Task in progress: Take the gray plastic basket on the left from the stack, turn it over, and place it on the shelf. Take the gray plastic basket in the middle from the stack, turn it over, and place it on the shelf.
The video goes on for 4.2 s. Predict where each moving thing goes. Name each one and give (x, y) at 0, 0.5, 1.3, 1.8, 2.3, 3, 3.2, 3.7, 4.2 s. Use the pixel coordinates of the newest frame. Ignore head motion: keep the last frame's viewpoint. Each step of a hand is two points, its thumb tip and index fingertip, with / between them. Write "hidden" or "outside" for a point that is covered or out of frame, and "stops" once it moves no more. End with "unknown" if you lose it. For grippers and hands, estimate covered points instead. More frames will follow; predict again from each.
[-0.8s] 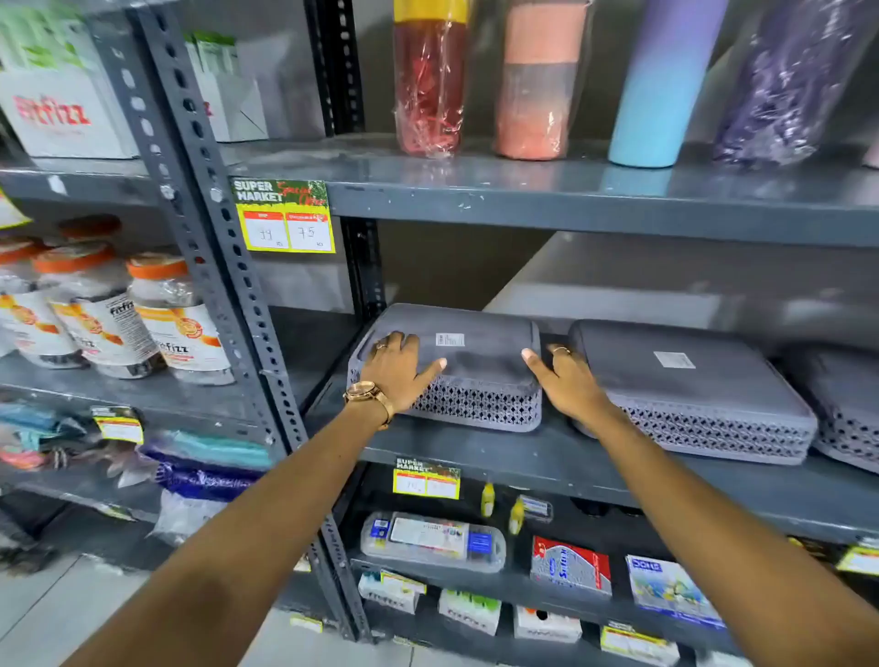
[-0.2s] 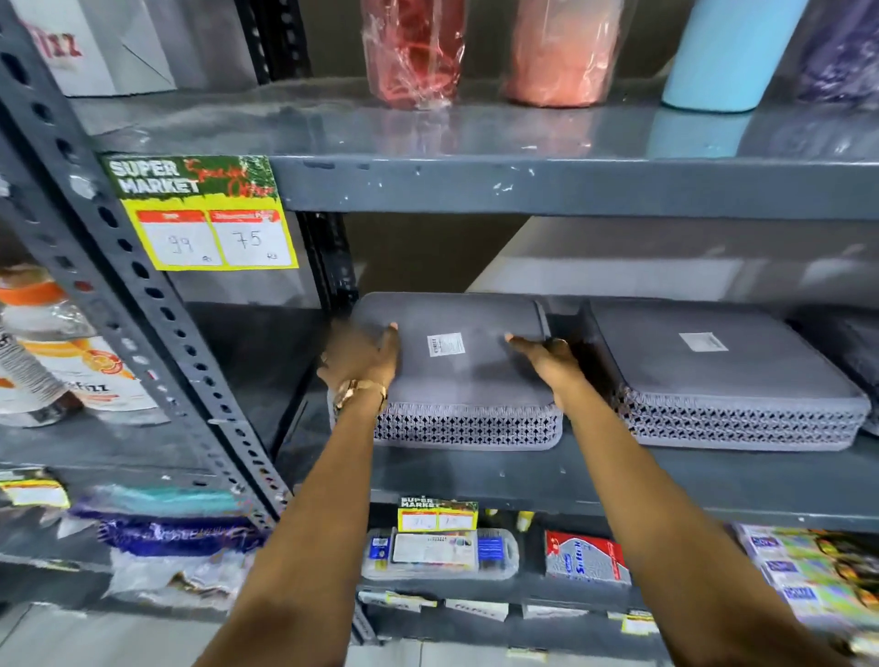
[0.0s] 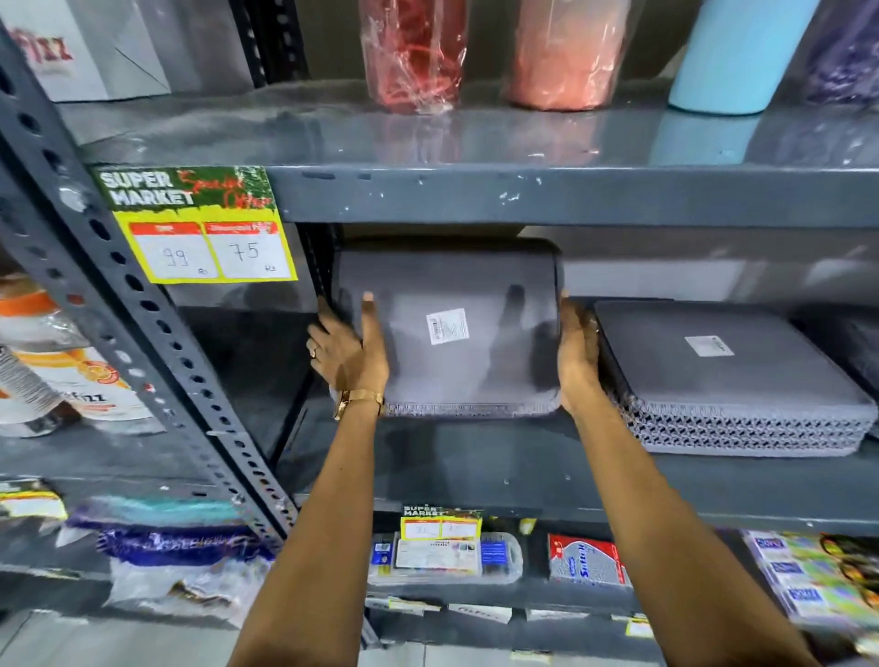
gray plastic basket: (448, 327) (453, 309) (448, 388) (404, 388) stops
gray plastic basket: (728, 373) (728, 373) (728, 373) (728, 373) (726, 371) (745, 380) (723, 390) (719, 394) (702, 395)
gray plastic basket: (847, 347) (847, 347) (847, 347) (847, 347) (847, 347) (847, 347) (847, 347) (847, 347) outside
left hand: (365, 297)/(319, 307) (295, 304)/(294, 318) (354, 382)/(316, 379) (609, 313)/(578, 310) (670, 316)/(598, 343) (664, 356)/(616, 361) (647, 400)/(621, 402) (751, 409)/(702, 371) outside
right hand: (563, 292)/(570, 307) (633, 295)/(586, 303) (566, 381)/(567, 378) (684, 327)/(671, 328) (800, 334)/(796, 347) outside/(858, 365) (858, 378)/(842, 381) (876, 412)/(851, 404) outside

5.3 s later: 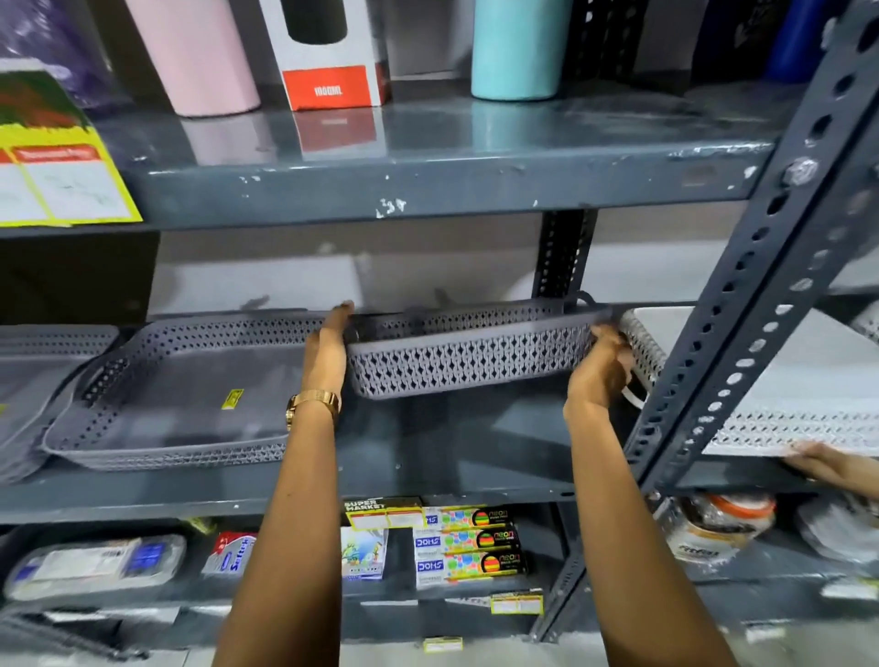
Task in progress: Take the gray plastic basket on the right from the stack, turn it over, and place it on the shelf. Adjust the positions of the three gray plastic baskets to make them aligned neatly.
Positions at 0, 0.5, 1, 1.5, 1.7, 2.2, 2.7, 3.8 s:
gray plastic basket: (38, 392) (38, 392) (38, 392) (11, 396) (20, 398) (44, 378) (29, 398) (4, 410)
gray plastic basket: (206, 391) (206, 391) (206, 391) (216, 391) (216, 391) (228, 361) (214, 394) (206, 409)
gray plastic basket: (474, 347) (470, 379) (452, 383) (427, 386) (423, 384) (421, 359) (415, 393) (424, 404)
left hand: (348, 294)/(359, 323) (358, 393)/(357, 379) (207, 414)/(206, 394) (52, 431)/(15, 402) (56, 426)/(46, 404) (86, 392)/(86, 370) (56, 430)/(57, 408) (40, 442)/(38, 422)
right hand: (605, 324)/(593, 330) (562, 412)/(600, 391) (322, 409)/(366, 397) (308, 411)/(344, 406) (307, 412)/(341, 403) (313, 374)/(333, 358) (307, 420)/(318, 416) (304, 428)/(330, 410)

